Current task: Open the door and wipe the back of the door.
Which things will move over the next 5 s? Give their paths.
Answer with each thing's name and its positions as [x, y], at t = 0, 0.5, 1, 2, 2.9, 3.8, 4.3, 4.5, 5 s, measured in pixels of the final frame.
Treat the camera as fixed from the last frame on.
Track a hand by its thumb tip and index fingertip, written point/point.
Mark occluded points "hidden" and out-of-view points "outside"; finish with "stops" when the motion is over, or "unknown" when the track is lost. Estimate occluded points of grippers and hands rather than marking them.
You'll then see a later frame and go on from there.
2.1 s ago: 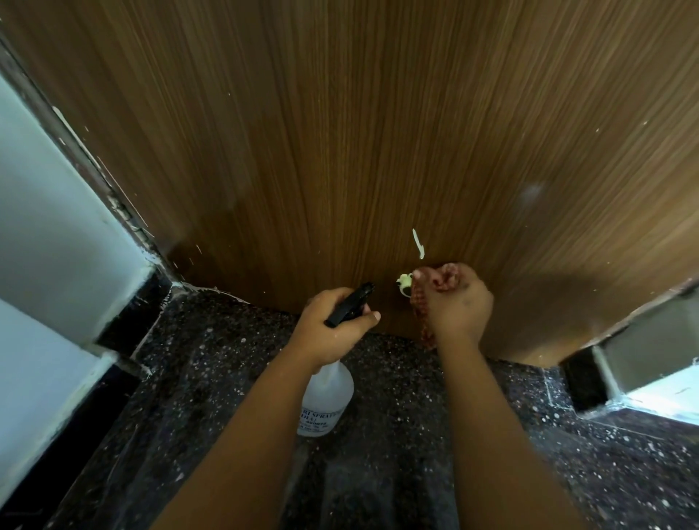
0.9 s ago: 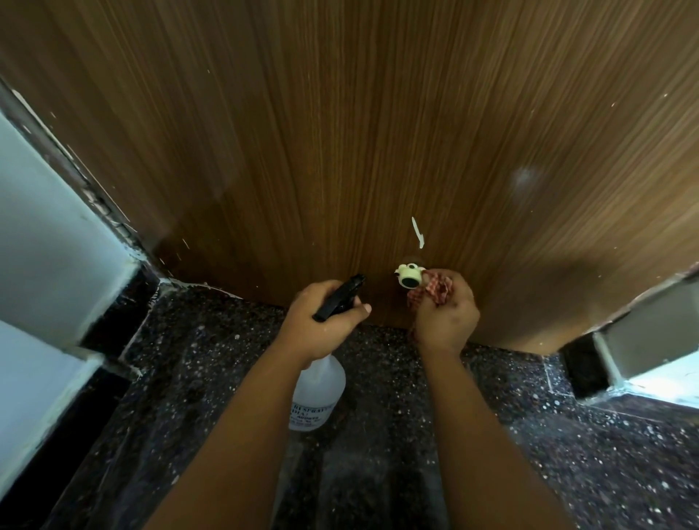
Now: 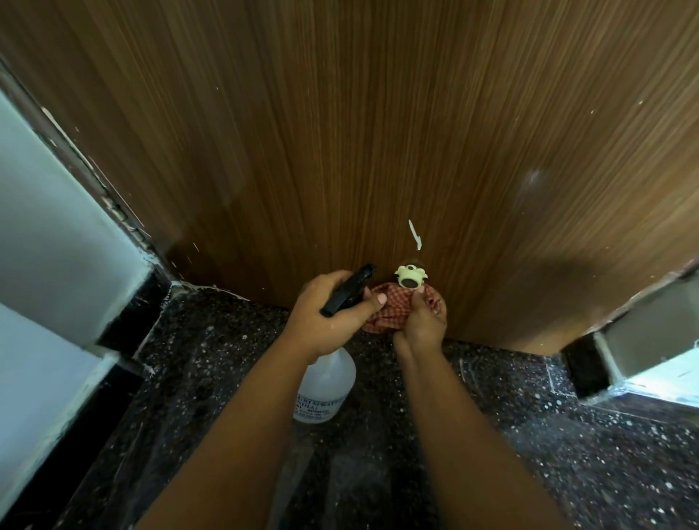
white spray bottle with black nozzle: [328, 362] [312, 346] [317, 344] [330, 346] [299, 335] [265, 305] [154, 20] hidden hidden
red checkered cloth: [398, 306] [370, 276] [381, 297] [427, 297] [351, 270] [320, 267] outside hidden hidden
left hand: [384, 294]/[370, 299] [363, 276]/[356, 274] [366, 276]/[354, 282] [387, 269]/[371, 284] [334, 247]/[325, 254] [301, 254]/[297, 251] outside unknown
right hand: [414, 289]/[417, 285] [384, 270]/[359, 270] [397, 280]/[401, 278] [417, 291]/[425, 274] [335, 247]/[356, 242] [299, 271]/[306, 260] outside unknown

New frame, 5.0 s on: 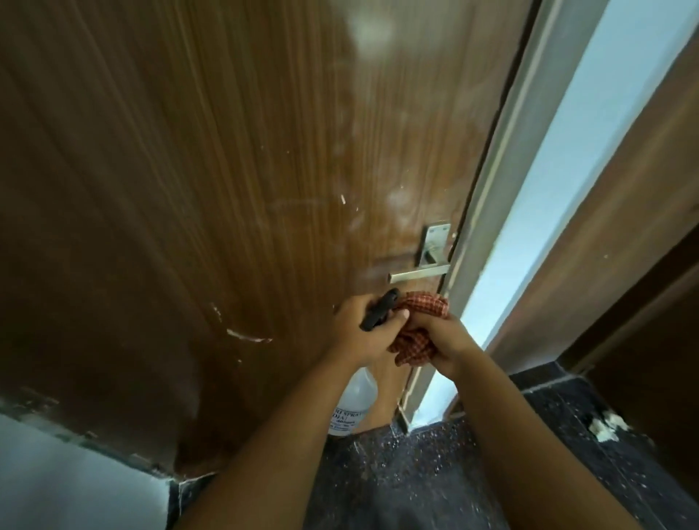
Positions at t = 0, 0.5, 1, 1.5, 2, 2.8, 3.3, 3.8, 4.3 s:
white spray bottle with black nozzle: [358, 380] [366, 362] [372, 328] [368, 292] [345, 284] [341, 289] stops
red checkered cloth: [418, 325] [465, 297] [425, 257] [428, 252] [436, 251] [450, 252] [441, 278] [453, 258] [436, 291]
left hand: [404, 310]/[389, 320] [412, 298]/[396, 307] [403, 261]/[396, 265] [408, 236]/[408, 236] [393, 237]/[390, 239] [391, 239]/[384, 244] stops
right hand: [408, 329]/[399, 320] [462, 292]/[465, 276] [423, 279]/[423, 250] [425, 263]/[422, 238] [425, 263]/[433, 244] [437, 239]/[443, 236] [441, 255]/[439, 262] [446, 238]/[450, 238] [415, 280]/[425, 282]

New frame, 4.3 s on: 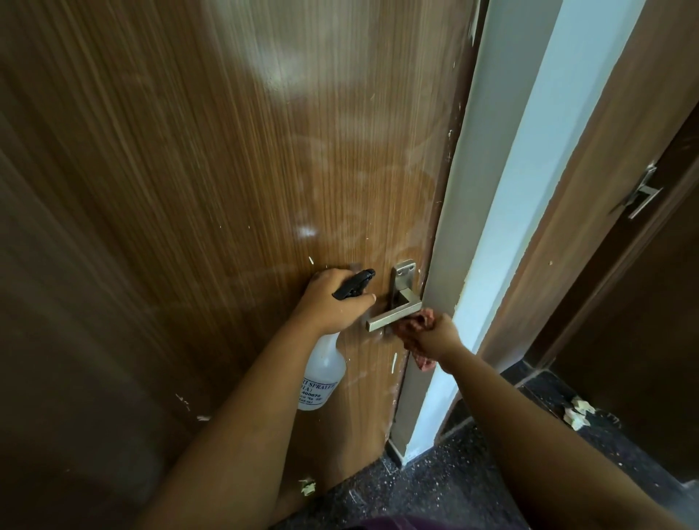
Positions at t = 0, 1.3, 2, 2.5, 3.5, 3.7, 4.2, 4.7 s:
white spray bottle with black nozzle: [324, 355] [304, 357] [301, 366] [307, 364] stops
red checkered cloth: [418, 333] [445, 304] [406, 307] [403, 306] [389, 350] [385, 340] [360, 353] [359, 386]
left hand: [374, 293]/[362, 301] [376, 330]/[357, 323] [358, 330]/[355, 330] [362, 327]/[354, 328] [371, 309]/[359, 323] [372, 309]/[361, 321] [375, 311]/[368, 318] [377, 313]/[354, 324]
right hand: [396, 325]/[406, 325] [444, 288]/[453, 285] [400, 322]/[402, 296] [396, 317]/[395, 293] [402, 321]/[378, 319] [403, 317]/[380, 306] [369, 319]/[341, 313] [357, 388]/[338, 368]

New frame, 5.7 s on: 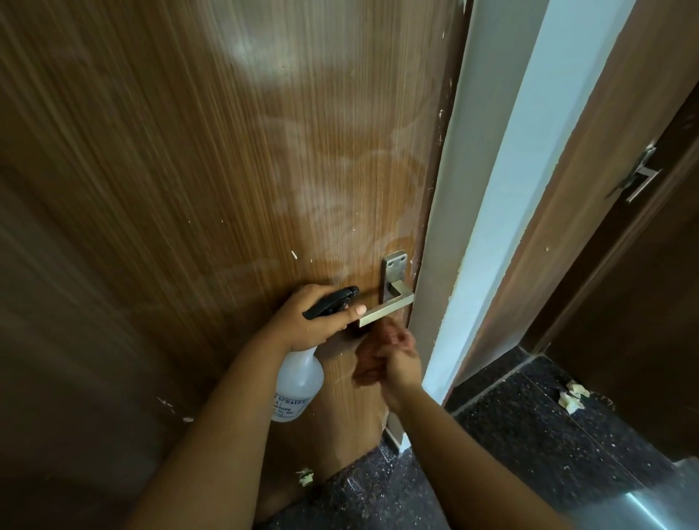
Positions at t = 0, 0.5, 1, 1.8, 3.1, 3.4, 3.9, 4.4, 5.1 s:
white spray bottle with black nozzle: [299, 365] [303, 365] [305, 364] [305, 365] [308, 365] [304, 367] [311, 367] [317, 367] [323, 364]
red checkered cloth: [380, 349] [385, 335] [414, 303] [424, 316] [420, 275] [421, 322] [424, 306] [418, 253] [398, 349]
left hand: [362, 305]/[346, 316] [364, 306]/[348, 317] [366, 304]/[349, 315] [366, 305]/[354, 315] [370, 304]/[354, 311] [369, 303]/[357, 313] [368, 300]/[354, 315] [369, 294]/[356, 311] [368, 290]/[356, 306]
right hand: [376, 354]/[376, 328] [405, 314]/[377, 309] [421, 282]/[403, 280] [438, 291]/[430, 289] [406, 263]/[415, 255] [411, 286]/[415, 292] [411, 280]/[414, 284] [406, 261]/[408, 250] [387, 359]/[390, 332]

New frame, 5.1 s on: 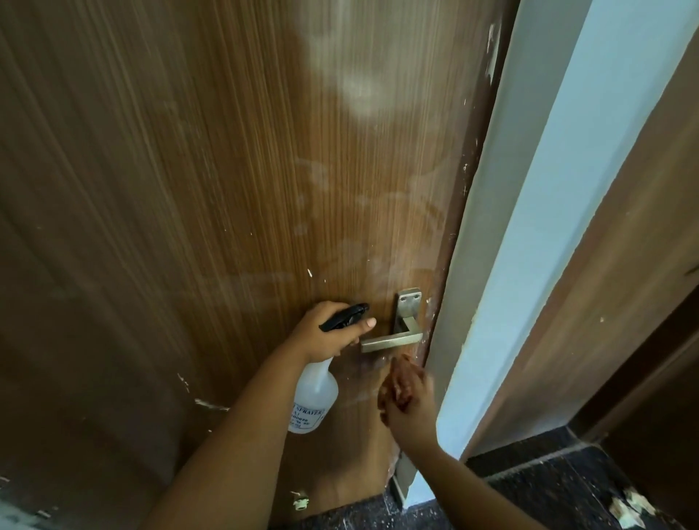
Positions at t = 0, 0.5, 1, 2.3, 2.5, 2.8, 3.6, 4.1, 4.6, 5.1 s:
white spray bottle with black nozzle: [317, 379] [312, 377] [305, 377] [308, 385] [309, 384] [310, 384] [312, 382] [331, 338] [332, 25] hidden
red checkered cloth: [400, 386] [373, 335] [370, 346] [384, 333] [389, 321] [411, 284] [373, 397] [420, 288] outside hidden
left hand: [372, 318]/[361, 332] [364, 322]/[349, 340] [365, 328]/[351, 340] [357, 333]/[349, 340] [357, 335]/[351, 339] [360, 332]/[352, 337] [367, 328]/[355, 339] [392, 252]/[376, 266] outside unknown
right hand: [386, 393]/[395, 367] [353, 344]/[376, 328] [351, 353]/[379, 333] [365, 314]/[387, 321] [378, 301]/[394, 300] [400, 293]/[413, 265] [375, 369]/[370, 368] [425, 267]/[425, 254] outside unknown

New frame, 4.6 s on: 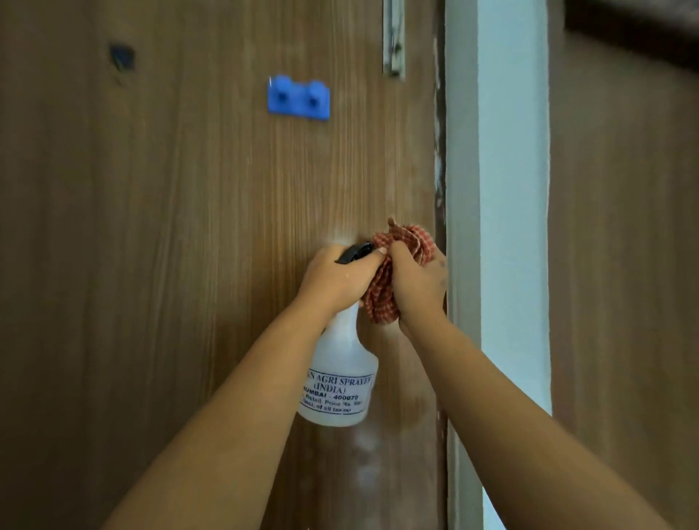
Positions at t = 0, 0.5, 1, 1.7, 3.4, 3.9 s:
white spray bottle with black nozzle: [340, 358] [330, 132] [348, 86] [320, 88] hidden [330, 114]
red checkered cloth: [393, 271] [430, 90] [434, 54] outside hidden [400, 123]
left hand: [386, 244]/[382, 265] [366, 49]/[365, 58] [379, 19]/[374, 23] [362, 32]/[360, 47] unknown
right hand: [387, 236]/[390, 238] [442, 50]/[442, 59] [440, 13]/[437, 9] outside unknown

